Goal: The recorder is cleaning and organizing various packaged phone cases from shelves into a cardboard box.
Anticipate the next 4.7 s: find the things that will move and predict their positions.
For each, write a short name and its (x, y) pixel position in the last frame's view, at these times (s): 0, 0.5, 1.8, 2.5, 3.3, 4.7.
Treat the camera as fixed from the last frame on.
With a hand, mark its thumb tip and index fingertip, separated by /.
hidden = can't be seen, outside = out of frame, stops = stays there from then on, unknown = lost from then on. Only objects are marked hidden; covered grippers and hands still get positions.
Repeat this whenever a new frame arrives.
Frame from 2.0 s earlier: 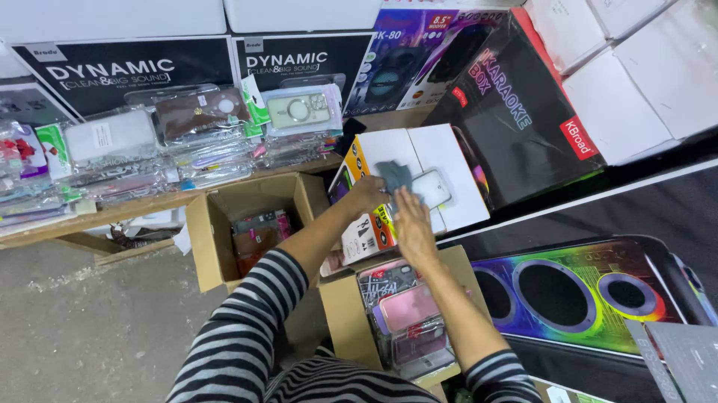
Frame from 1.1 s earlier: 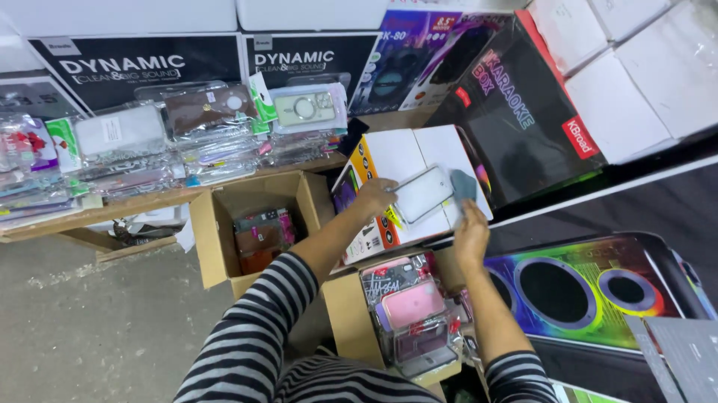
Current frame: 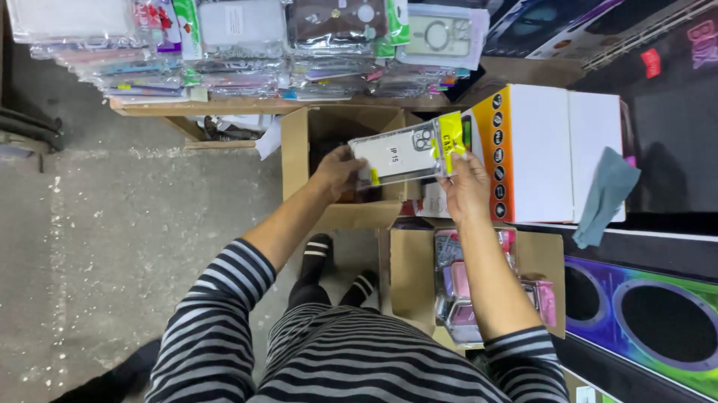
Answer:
clear phone case in yellow-topped packet: (406, 152) (366, 170) (340, 174) stops
clear phone case in packet with green sticker: (76, 16) (76, 16) (76, 16) (76, 16) outside outside
left hand: (365, 159)/(358, 148) (332, 181)/(326, 162) (277, 163)/(276, 154) (100, 42)/(77, 36) (92, 28)/(101, 46) (79, 51)/(84, 50)
right hand: (455, 154)/(458, 151) (399, 185)/(403, 176) (357, 189)/(356, 182) (223, 99)/(229, 94) (192, 66)/(199, 77) (173, 86)/(178, 92)

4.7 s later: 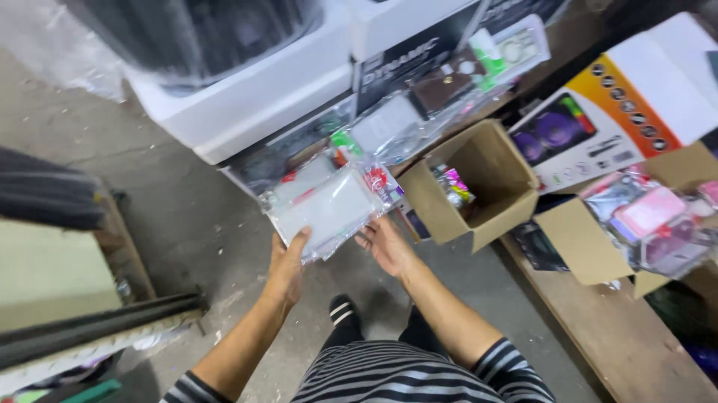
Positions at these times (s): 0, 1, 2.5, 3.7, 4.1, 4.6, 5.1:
grey-blue cleaning cloth: (712, 67) (712, 67) outside (674, 68) (712, 58) outside (697, 62)
clear phone case in packet with green sticker: (329, 208) outside outside (710, 79) outside outside (673, 99)
left hand: (308, 226)/(291, 224) outside/(640, 82) outside (698, 122)/(700, 74) (694, 144)/(694, 92) (685, 93)/(675, 79) (643, 109)/(636, 101)
right hand: (372, 211)/(370, 214) outside outside outside/(714, 62) outside outside outside/(709, 69)

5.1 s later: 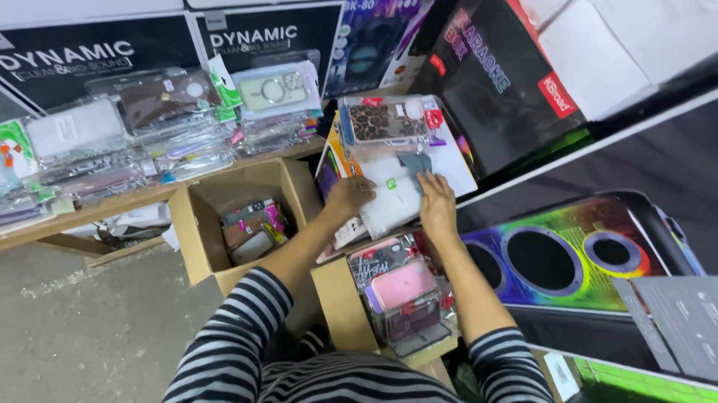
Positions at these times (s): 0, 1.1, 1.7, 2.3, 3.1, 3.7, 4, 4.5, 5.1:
grey-blue cleaning cloth: (416, 166) (440, 173) (440, 173) (454, 168) (438, 157) (385, 168) (424, 160) (467, 169) (401, 167)
clear phone case in packet with green sticker: (392, 194) (285, 213) (251, 205) (246, 214) stops
packaged leopard-print phone case: (388, 121) (388, 121) (388, 121) (400, 119) (406, 180) (410, 184) (403, 190) (413, 195) (389, 192)
left hand: (373, 197)/(373, 188) (229, 219)/(228, 214) (229, 206)/(218, 188) (386, 155)/(383, 103) (401, 212)/(401, 152) (390, 216)/(389, 162) (395, 215)/(398, 188) (381, 213)/(397, 196) (381, 191)/(366, 178)
right hand: (426, 194)/(417, 174) (322, 205)/(321, 197) (303, 212)/(317, 200) (437, 171)/(434, 158) (450, 187)/(445, 175) (391, 202)/(380, 194) (432, 185)/(423, 164) (472, 190)/(465, 173) (407, 200)/(399, 179)

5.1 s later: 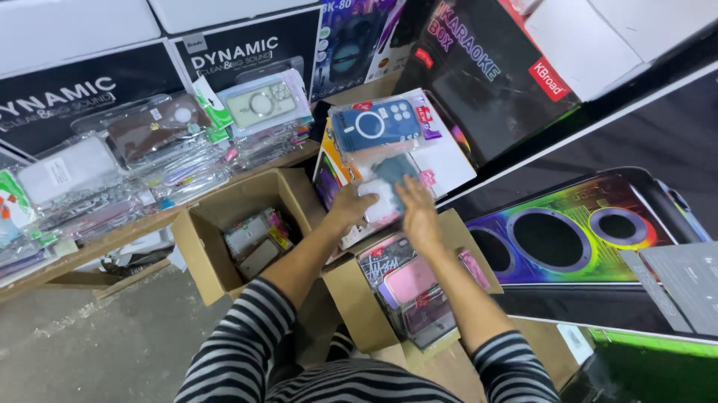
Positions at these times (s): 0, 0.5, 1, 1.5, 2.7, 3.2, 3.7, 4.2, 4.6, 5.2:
grey-blue cleaning cloth: (396, 172) (446, 162) (431, 174) (431, 174) (431, 174) (428, 154) (418, 157) (415, 158) (410, 160) (459, 177)
packaged leopard-print phone case: (387, 197) (393, 197) (335, 202) (262, 221) (230, 222) stops
packaged blue phone case with white ring: (377, 123) (377, 123) (377, 123) (377, 123) (381, 124) (384, 125) (399, 181) (393, 184) (390, 185) (401, 181)
left hand: (379, 197)/(363, 184) (376, 200)/(366, 188) (317, 224)/(325, 203) (234, 232)/(224, 218) (372, 161)/(367, 110) (369, 154)/(370, 99) (388, 209)/(387, 154) (390, 211)/(377, 155) (389, 215)/(379, 158) (395, 204)/(384, 176)
right hand: (406, 204)/(395, 184) (454, 176)/(446, 161) (391, 197)/(389, 184) (303, 211)/(296, 196) (387, 158)/(380, 136) (428, 169)/(436, 156) (435, 179)/(431, 167) (412, 185)/(408, 167) (418, 180)/(407, 163) (469, 197)/(460, 184)

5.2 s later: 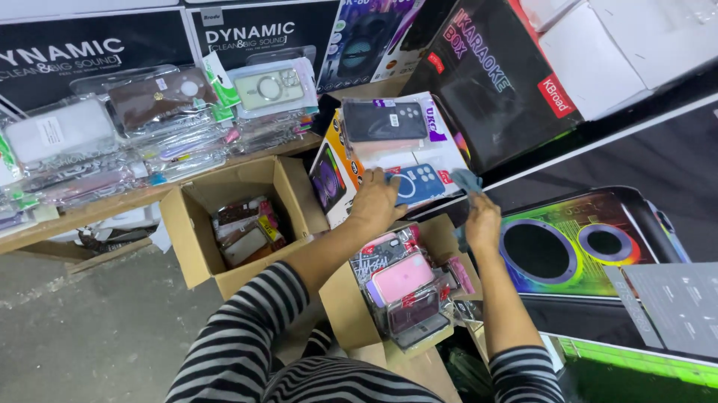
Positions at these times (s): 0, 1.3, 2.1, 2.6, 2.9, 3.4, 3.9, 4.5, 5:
grey-blue cleaning cloth: (468, 187) (460, 165) (455, 175) (455, 175) (455, 175) (455, 175) (455, 175) (459, 168) (384, 171)
packaged blue phone case with white ring: (413, 186) (397, 199) (333, 186) (270, 213) (266, 222) (247, 241) stops
black phone case in purple-labelled packet: (386, 121) (386, 121) (386, 121) (386, 121) (386, 121) (386, 121) (391, 124) (404, 137) (425, 183)
left hand: (403, 208)/(395, 179) (377, 195)/(367, 187) (268, 201)/(255, 161) (237, 223)/(224, 211) (238, 239)/(221, 224) (262, 199)/(255, 180) (380, 157)/(378, 129) (394, 159)/(389, 141) (396, 198)/(391, 166)
right hand: (475, 207)/(467, 193) (461, 186)/(458, 172) (375, 195)/(381, 176) (309, 207)/(303, 190) (299, 221)/(294, 206) (308, 218)/(301, 202) (396, 155)/(392, 134) (462, 179)/(460, 166) (393, 200)/(383, 180)

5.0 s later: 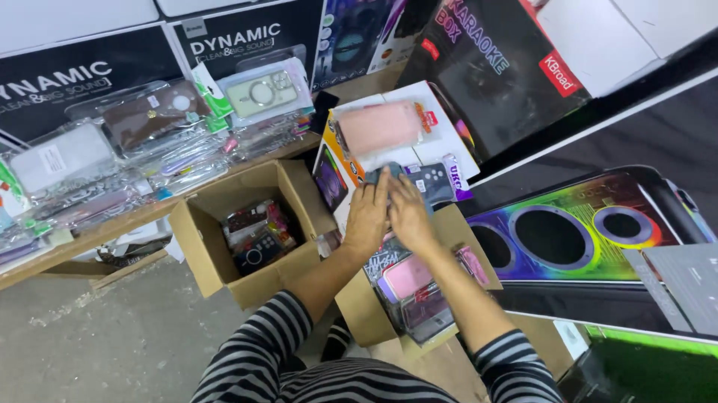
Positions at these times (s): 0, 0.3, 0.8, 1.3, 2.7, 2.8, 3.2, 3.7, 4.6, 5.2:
grey-blue cleaning cloth: (381, 176) (439, 158) (439, 166) (465, 174) (459, 160) (457, 168) (457, 168) (457, 168) (457, 168) (442, 154)
black phone case in purple-labelled packet: (424, 185) (411, 190) (411, 194) (426, 195) (369, 193) (361, 192) (293, 216) (248, 220) (221, 229) (221, 229)
left hand: (396, 201)/(388, 170) (405, 212)/(396, 171) (406, 213)/(403, 185) (396, 222)/(403, 203) (331, 204)/(332, 189) (322, 208)/(325, 191) (248, 231)/(247, 202) (218, 234)/(211, 219) (316, 180)/(313, 158) (373, 161)/(372, 109)
right hand: (394, 204)/(382, 184) (437, 174)/(442, 156) (439, 184)/(439, 165) (478, 180)/(473, 169) (451, 167)/(439, 168) (443, 167)/(415, 170) (347, 201)/(346, 189) (297, 206)/(307, 198) (342, 177)/(332, 163) (440, 168)/(447, 152)

